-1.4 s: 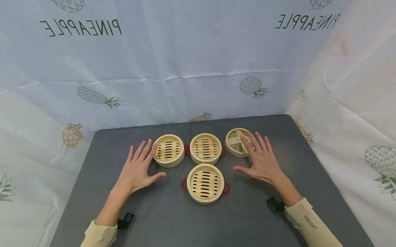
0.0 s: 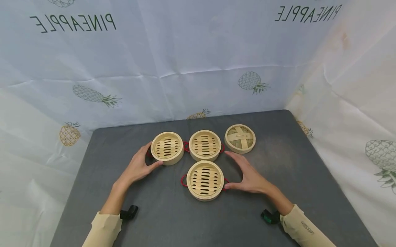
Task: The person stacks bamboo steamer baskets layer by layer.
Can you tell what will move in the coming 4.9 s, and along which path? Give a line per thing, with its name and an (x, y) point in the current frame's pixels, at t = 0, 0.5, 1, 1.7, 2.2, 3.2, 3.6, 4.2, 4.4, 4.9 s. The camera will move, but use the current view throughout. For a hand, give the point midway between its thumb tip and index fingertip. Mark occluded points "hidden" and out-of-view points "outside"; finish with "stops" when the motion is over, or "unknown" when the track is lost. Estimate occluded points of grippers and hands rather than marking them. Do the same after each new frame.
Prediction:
bamboo steamer basket with red handles: (205, 180) (205, 180) (205, 180) (205, 180) (205, 179) (199, 167) (196, 159) (189, 152) (187, 150) (183, 147)
right hand: (225, 171) (217, 177) (211, 181) (209, 182) (210, 180) (204, 167) (201, 160) (193, 151) (191, 150) (187, 146)

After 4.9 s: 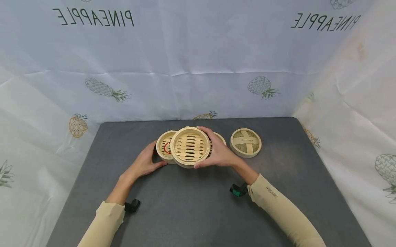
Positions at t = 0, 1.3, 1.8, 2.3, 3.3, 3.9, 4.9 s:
bamboo steamer basket with red handles: (190, 147) (178, 142) (173, 141) stops
right hand: (194, 146) (183, 141) (178, 139) (176, 138) stops

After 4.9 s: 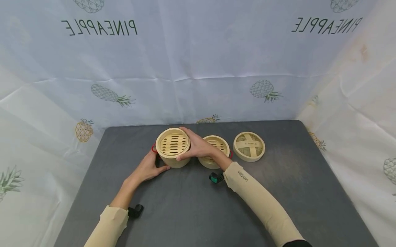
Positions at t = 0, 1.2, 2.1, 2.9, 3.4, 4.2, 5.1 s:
bamboo steamer basket with red handles: (215, 148) (215, 148) (211, 151) (212, 152) stops
right hand: (177, 142) (201, 144) (214, 150) (215, 152) stops

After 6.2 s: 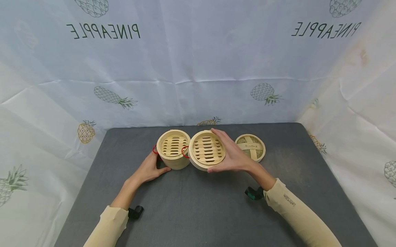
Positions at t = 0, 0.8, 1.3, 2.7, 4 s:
bamboo steamer basket with red handles: (207, 150) (204, 148) (201, 146) (193, 142) hidden
right hand: (208, 149) (205, 148) (202, 147) (194, 140) unknown

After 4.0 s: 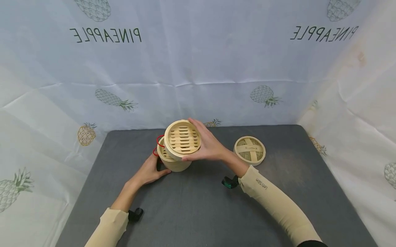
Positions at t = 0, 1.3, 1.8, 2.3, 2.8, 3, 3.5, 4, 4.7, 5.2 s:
bamboo steamer basket with red handles: hidden (178, 137) (175, 137) (172, 139) stops

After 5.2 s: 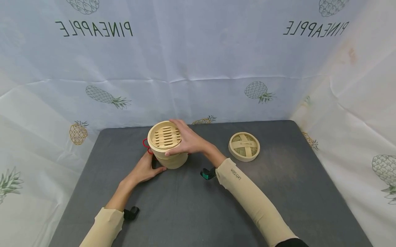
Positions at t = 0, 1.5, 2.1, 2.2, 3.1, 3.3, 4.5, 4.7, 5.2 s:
right hand: (166, 136) (185, 136) (195, 140) (197, 140) (220, 148) (228, 148) (246, 145) stops

